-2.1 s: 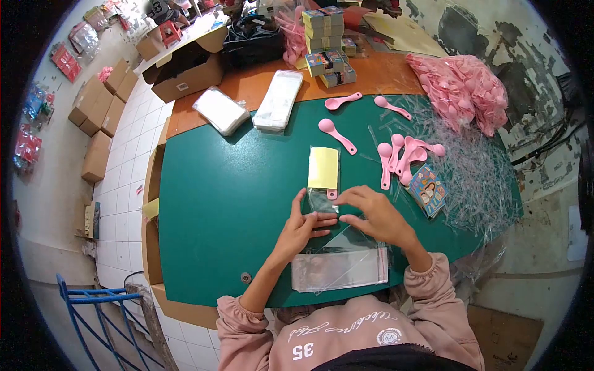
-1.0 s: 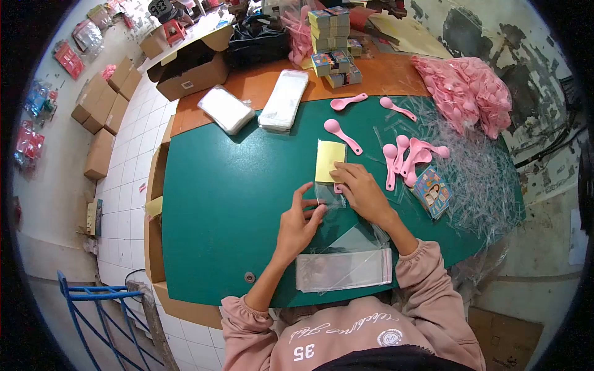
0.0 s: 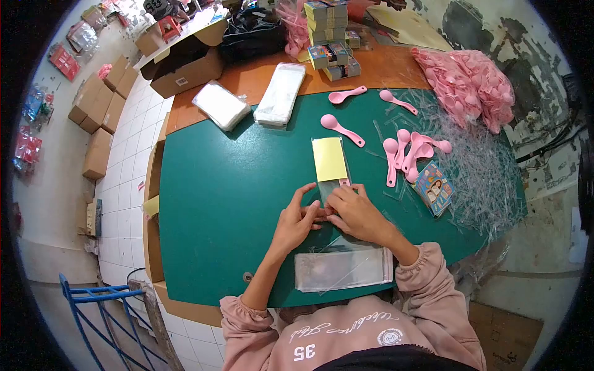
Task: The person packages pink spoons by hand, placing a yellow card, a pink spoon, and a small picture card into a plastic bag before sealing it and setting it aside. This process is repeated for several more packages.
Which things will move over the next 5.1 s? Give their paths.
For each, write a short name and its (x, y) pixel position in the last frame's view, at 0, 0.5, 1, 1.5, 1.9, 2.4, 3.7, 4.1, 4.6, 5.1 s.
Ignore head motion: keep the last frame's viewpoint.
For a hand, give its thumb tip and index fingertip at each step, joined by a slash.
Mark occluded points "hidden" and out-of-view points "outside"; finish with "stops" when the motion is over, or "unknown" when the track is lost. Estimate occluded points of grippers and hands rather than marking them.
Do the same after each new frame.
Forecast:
clear bag packed with yellow card and pink spoon: (330, 169) (329, 176) (328, 176) (330, 178) (330, 179) (332, 174) (327, 172) (321, 186) (208, 169) hidden
pink plastic spoon: (343, 130) (343, 130) (343, 130) (343, 130) (343, 130) (343, 130) (343, 130) (343, 130) (345, 131) (345, 218)
pink plastic spoon: (347, 94) (347, 94) (347, 94) (347, 94) (347, 94) (347, 94) (347, 94) (347, 94) (348, 94) (322, 165)
left hand: (317, 203)/(314, 185) (319, 201)/(304, 174) (311, 201)/(308, 183) (319, 204)/(313, 180) (317, 201)/(322, 197) (314, 200)/(317, 192) (321, 200)/(315, 173) (307, 189)/(288, 172) (200, 179)/(191, 165) (156, 200)/(151, 199)
right hand: (330, 219)/(331, 210) (358, 222)/(363, 216) (327, 224)/(326, 213) (328, 231)/(328, 222) (476, 144)/(480, 139) (349, 199)/(353, 192) (345, 191)/(342, 170) (341, 202)/(338, 179) (332, 126)/(334, 96) (394, 100)/(394, 97)

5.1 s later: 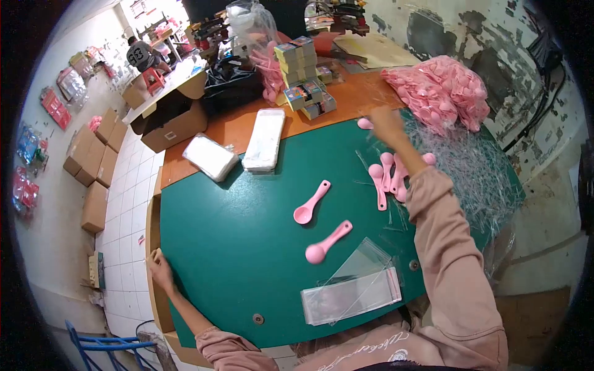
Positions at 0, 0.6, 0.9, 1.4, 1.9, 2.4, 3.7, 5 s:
pink plastic spoon: (372, 124) (366, 136) (369, 207) (395, 239) (391, 226) (377, 243) (332, 266) (352, 258)
clear plastic bag: (358, 264) (358, 264) (368, 255) (365, 254) (357, 254) (351, 264) (338, 260) (356, 249)
yellow-backed picture card: (427, 200) (427, 200) (427, 200) (427, 200) (427, 200) (427, 200) (420, 198) (355, 245)
left hand: (159, 252)/(153, 251) (286, 250)/(282, 247) (362, 265)/(356, 247) (357, 264)/(357, 260) (351, 249)/(347, 234) (358, 259)/(356, 239) (334, 233)/(348, 235) (335, 268)/(332, 222)
right hand: (372, 127)/(371, 123) (392, 131)/(386, 125) (395, 199)/(388, 196) (410, 222)/(407, 216) (412, 215)/(412, 209) (399, 225)/(397, 218) (430, 195)/(433, 183) (376, 239)/(378, 232)

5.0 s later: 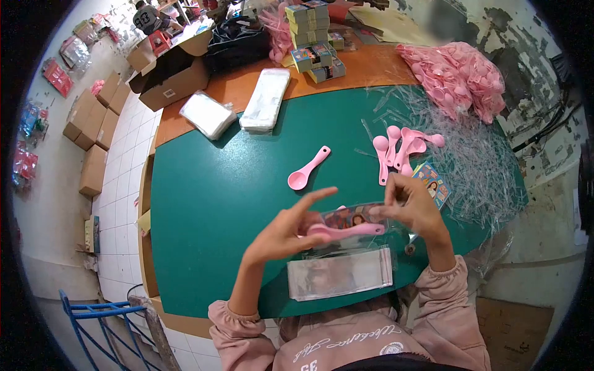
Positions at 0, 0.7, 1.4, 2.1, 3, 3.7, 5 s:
pink plastic spoon: (345, 232) (352, 212) (351, 215) (352, 223) (359, 242) (358, 246) (152, 235)
clear plastic bag: (351, 223) (340, 201) (338, 202) (341, 210) (346, 226) (340, 226) (144, 226)
yellow-backed picture card: (351, 219) (336, 189) (335, 192) (336, 200) (344, 219) (339, 224) (143, 223)
left hand: (326, 241)/(328, 190) (329, 229)/(320, 203) (332, 240)/(329, 212) (337, 240)/(351, 232) (337, 259)/(337, 250) (337, 259)/(330, 257) (136, 245)/(128, 231)
right hand: (374, 215)/(376, 208) (356, 228)/(354, 205) (343, 256)/(344, 245) (488, 147)/(489, 143) (373, 257)/(373, 248) (365, 245)/(370, 243) (501, 143)/(499, 135)

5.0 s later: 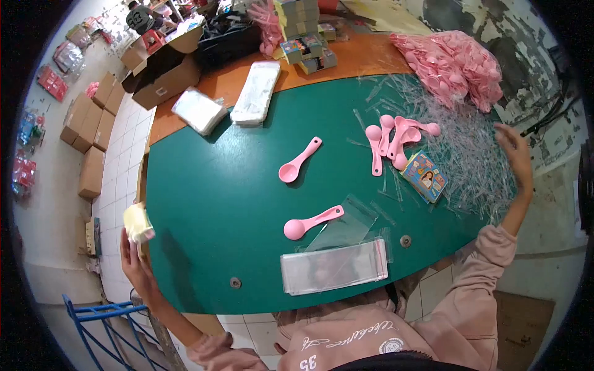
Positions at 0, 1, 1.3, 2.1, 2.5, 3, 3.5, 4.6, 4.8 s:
pink plastic spoon: (314, 222) (380, 167) (382, 199) (361, 212) (354, 229) (328, 249) (319, 242) (322, 255) (321, 263)
clear plastic bag: (343, 227) (341, 235) (337, 236) (336, 239) (338, 242) (323, 240) (320, 232) (324, 249) (326, 257)
yellow-backed picture card: (426, 176) (426, 176) (426, 176) (426, 176) (426, 176) (426, 176) (426, 175) (378, 223) (371, 235)
left hand: (132, 243)/(124, 230) (341, 227)/(341, 208) (340, 219)/(335, 212) (342, 225)/(342, 206) (346, 227)/(350, 207) (334, 215)/(347, 225) (324, 201)/(342, 208) (341, 219)/(351, 222) (351, 236)/(354, 234)
right hand: (499, 131)/(496, 124) (402, 174)/(400, 166) (402, 185)/(408, 175) (376, 197)/(392, 188) (367, 202)/(375, 199) (352, 228)/(351, 218) (434, 182)/(444, 173) (401, 206)/(388, 193) (380, 226)/(376, 218)

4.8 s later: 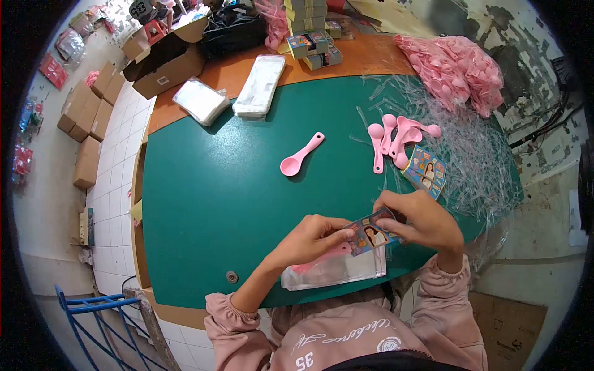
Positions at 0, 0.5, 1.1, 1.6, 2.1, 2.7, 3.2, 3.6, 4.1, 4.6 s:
pink plastic spoon: (322, 258) (323, 257) (354, 228) (355, 195) (344, 216) (337, 239) (332, 239) (333, 239) (336, 242) (330, 231)
clear plastic bag: (332, 250) (335, 248) (354, 219) (355, 193) (326, 206) (323, 220) (321, 220) (321, 221) (322, 222) (317, 213)
yellow-backed picture card: (374, 231) (368, 236) (351, 214) (351, 186) (317, 197) (319, 212) (321, 210) (316, 212) (323, 213) (321, 200)
left hand: (352, 232)/(355, 230) (350, 235)/(358, 228) (330, 236)/(332, 186) (320, 214)/(303, 178) (332, 259)/(321, 229) (326, 262)/(302, 226) (322, 257)/(309, 230) (317, 266)/(303, 237) (328, 265)/(319, 243) (320, 254)/(323, 245)
right hand: (383, 222)/(379, 214) (381, 227)/(389, 216) (375, 217)/(383, 210) (377, 199)/(379, 189) (352, 261)/(348, 250) (335, 278)/(337, 270) (373, 266)/(372, 255) (333, 279)/(326, 267) (342, 276)/(342, 268) (469, 199)/(463, 189)

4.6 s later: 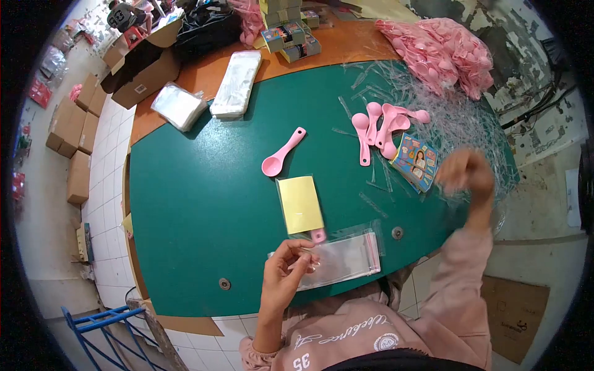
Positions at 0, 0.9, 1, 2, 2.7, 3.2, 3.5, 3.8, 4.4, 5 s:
pink plastic spoon: (316, 232) (321, 230) (323, 230) (328, 229) (236, 230) hidden hidden hidden hidden hidden
pink plastic spoon: (284, 152) (284, 152) (284, 152) (284, 152) (284, 152) (283, 153) (294, 164) (369, 181) (382, 206) (363, 198)
clear plastic bag: (302, 213) (304, 213) (304, 212) (306, 208) (215, 212) hidden hidden hidden hidden hidden
yellow-backed picture card: (300, 204) (301, 204) (301, 204) (305, 205) (211, 207) hidden hidden hidden hidden hidden
clear plastic bag: hidden hidden hidden hidden (326, 256) (326, 256) (326, 256) (333, 252) (325, 237) (327, 235)
left hand: (308, 256)/(311, 246) (290, 261)/(294, 252) (293, 262)/(292, 246) (306, 242)/(298, 242) (214, 243)/(199, 222) (127, 244)/(115, 246) (313, 248)/(310, 227) (343, 244)/(341, 234) (327, 218)/(325, 209) (328, 214)/(325, 199)
right hand: (463, 190)/(457, 179) (331, 246)/(329, 232) (331, 241)/(330, 231) (333, 228)/(339, 224) (464, 164)/(460, 175) (306, 155)/(290, 140) (318, 160)/(308, 153) (392, 173)/(384, 161) (393, 198)/(400, 180) (385, 185)/(394, 172)

